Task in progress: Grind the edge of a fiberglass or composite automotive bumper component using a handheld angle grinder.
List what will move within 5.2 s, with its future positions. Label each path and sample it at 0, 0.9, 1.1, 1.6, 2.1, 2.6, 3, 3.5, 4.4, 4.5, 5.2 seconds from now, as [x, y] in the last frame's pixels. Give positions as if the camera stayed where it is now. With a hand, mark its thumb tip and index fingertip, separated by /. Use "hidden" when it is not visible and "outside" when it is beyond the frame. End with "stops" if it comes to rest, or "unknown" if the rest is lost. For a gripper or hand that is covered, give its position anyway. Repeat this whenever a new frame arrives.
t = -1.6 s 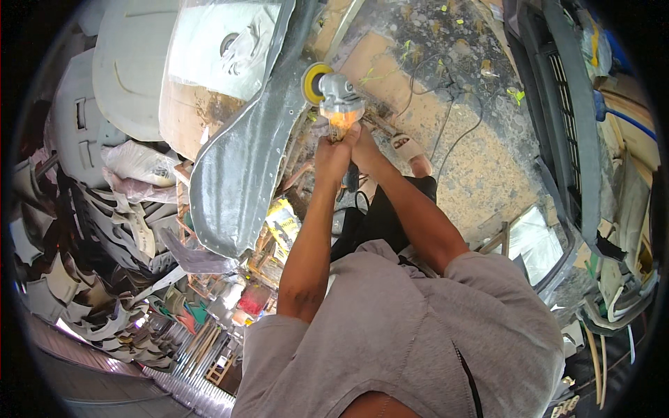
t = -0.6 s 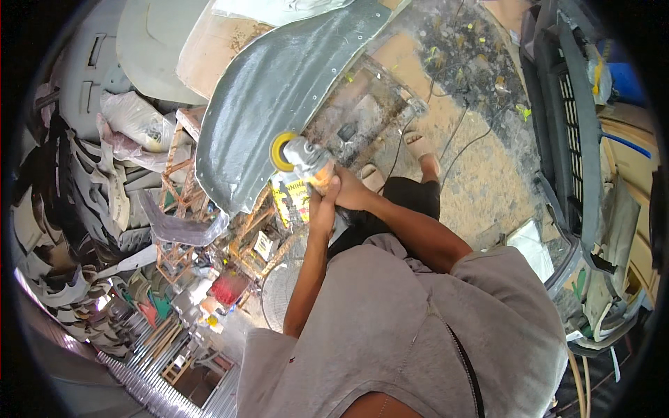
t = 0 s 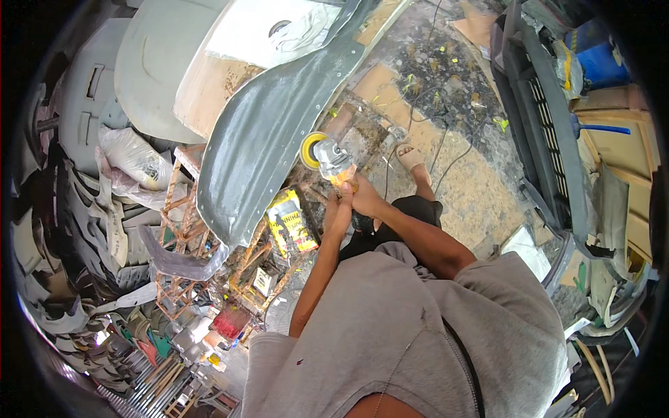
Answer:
orange and silver angle grinder with yellow disc: [342, 175] [367, 126] [354, 155] [371, 120] [356, 93] [382, 54] [404, 31] [485, 38] [590, 55] [567, 43] [411, 77]
left hand: [345, 184]/[344, 185] [379, 129]/[367, 137] [366, 154]/[364, 154] [378, 128]/[377, 132] [354, 98]/[362, 100] [385, 57]/[389, 69] [405, 32]/[409, 50] [362, 167]/[368, 167] [354, 141]/[322, 126] [340, 121]/[309, 97] [420, 90]/[430, 105]
right hand: [339, 189]/[336, 177] [362, 140]/[358, 134] [360, 163]/[353, 151] [370, 137]/[370, 127] [352, 110]/[353, 95] [382, 67]/[378, 58] [405, 41]/[400, 36] [480, 58]/[479, 52] [579, 70]/[580, 56] [557, 63]/[556, 45] [425, 81]/[411, 68]

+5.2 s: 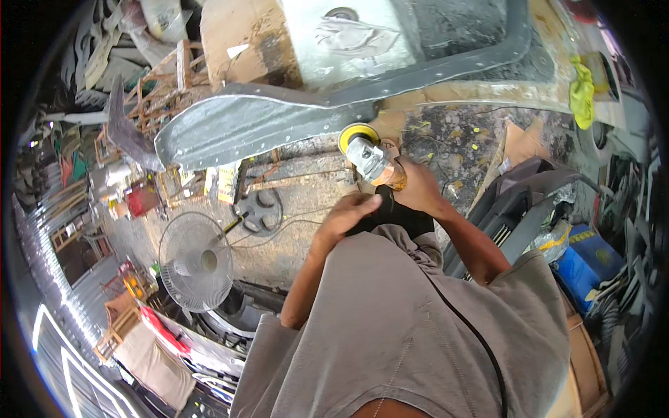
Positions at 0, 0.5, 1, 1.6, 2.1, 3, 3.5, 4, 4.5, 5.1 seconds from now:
orange and silver angle grinder with yellow disc: [386, 172] [310, 190] [278, 188] [304, 176] [298, 180] [328, 171] [357, 158] [398, 178] [518, 327] [593, 163]
left hand: [374, 196]/[377, 202] [318, 201]/[318, 211] [293, 186]/[290, 182] [317, 183]/[305, 178] [314, 184]/[304, 182] [342, 183]/[324, 170] [363, 175]/[347, 161] [337, 194]/[329, 182] [313, 181]/[309, 174] [511, 177]/[531, 159]
right hand: [392, 187]/[396, 165] [314, 198]/[321, 182] [285, 190]/[292, 180] [298, 180]/[304, 168] [295, 182]/[299, 167] [312, 187]/[317, 170] [334, 171]/[338, 156] [374, 196]/[383, 177] [495, 314]/[510, 312] [574, 160]/[581, 152]

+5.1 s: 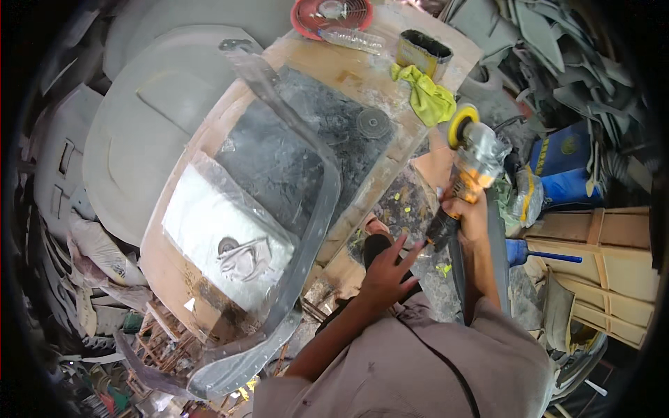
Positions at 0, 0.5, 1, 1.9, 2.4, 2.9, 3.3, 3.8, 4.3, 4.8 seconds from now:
orange and silver angle grinder with yellow disc: [469, 182] [401, 121] [380, 114] [399, 186] [385, 207] [397, 184] [414, 142] [400, 121] [383, 94] [381, 97]
left hand: [414, 275]/[416, 250] [415, 190]/[417, 176] [405, 186]/[406, 164] [438, 229]/[434, 215] [432, 267]/[417, 243] [419, 263]/[416, 234] [431, 215]/[428, 191] [390, 215]/[373, 204] [350, 346]/[350, 349] [352, 347]/[353, 350]
right hand: [449, 208]/[452, 188] [396, 144]/[395, 136] [379, 139]/[376, 128] [406, 204]/[397, 185] [391, 233]/[383, 214] [398, 210]/[392, 200] [410, 166]/[408, 156] [399, 140]/[395, 128] [382, 105]/[389, 87] [369, 101]/[383, 84]

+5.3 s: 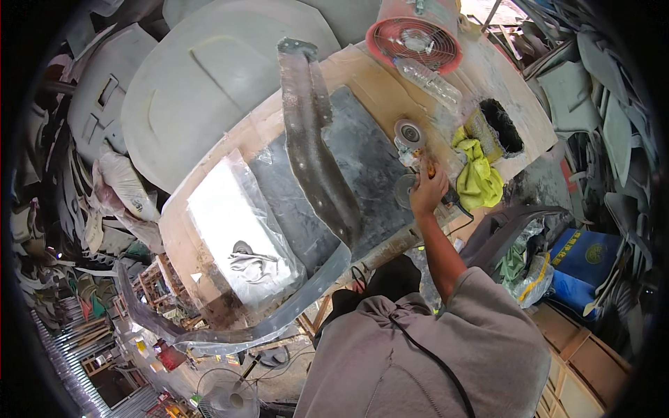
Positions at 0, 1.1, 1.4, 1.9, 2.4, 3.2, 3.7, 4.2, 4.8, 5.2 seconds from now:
left hand: [316, 354]/[316, 355] [315, 342]/[317, 340] [324, 341]/[323, 342] [308, 339]/[310, 338] [295, 347]/[301, 349] [289, 338]/[294, 334] [299, 346]/[299, 345] [286, 340]/[287, 340] [299, 340]/[299, 336] [304, 347]/[305, 344]
right hand: [420, 176]/[426, 157] [439, 188]/[444, 171] [439, 277]/[436, 239] unknown

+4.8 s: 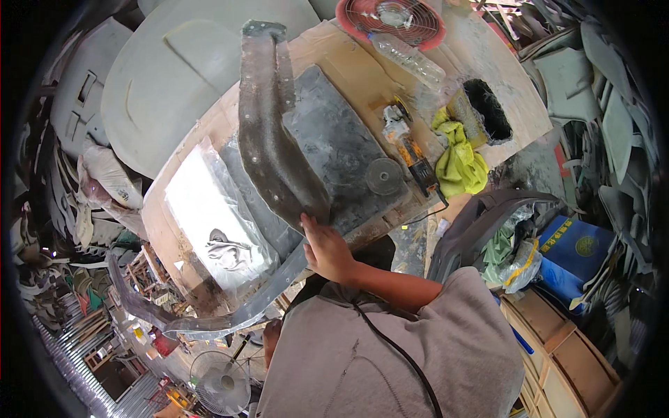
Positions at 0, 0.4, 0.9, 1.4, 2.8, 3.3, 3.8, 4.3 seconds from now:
long gray fiberglass bumper piece: [245, 317] [245, 317] [245, 317] [245, 317] [232, 327] [165, 312] [130, 267] [157, 231]
left hand: [278, 325]/[278, 320] [284, 330]/[285, 327] [288, 331]/[290, 328] [286, 334]/[290, 330] [153, 320]/[157, 319] [124, 305]/[125, 301] [143, 269]/[142, 262] [177, 262]/[178, 255]
right hand: [309, 246]/[308, 214] [308, 247]/[308, 215] [309, 248]/[308, 215] [306, 236]/[312, 197] [296, 55]/[306, 46] unknown

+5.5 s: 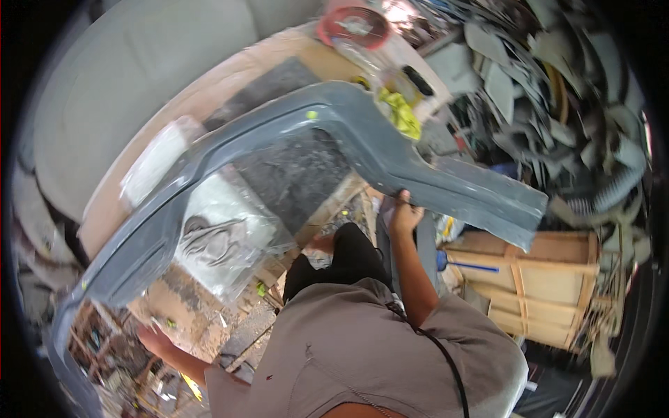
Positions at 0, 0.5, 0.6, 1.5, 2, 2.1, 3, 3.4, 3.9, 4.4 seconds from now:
long gray fiberglass bumper piece: [188, 167] [211, 151] [208, 153] [225, 257] [254, 232] [257, 234] [226, 242] [215, 203] [268, 166] [274, 165]
left hand: [147, 321]/[140, 318] [183, 290]/[168, 292] [190, 289]/[174, 289] [208, 268]/[205, 240] [250, 242]/[233, 234] [248, 244]/[235, 234] [229, 270]/[235, 243] [199, 303]/[204, 264] [212, 338]/[141, 293] [190, 299]/[158, 275]
right hand: [404, 191]/[412, 186] [395, 196]/[398, 194] [389, 198]/[388, 197] [442, 280]/[427, 275] [423, 327]/[424, 323] [418, 313]/[418, 308] [386, 262]/[389, 262] [437, 277]/[441, 279] [461, 280]/[467, 283] [476, 288]/[482, 293]

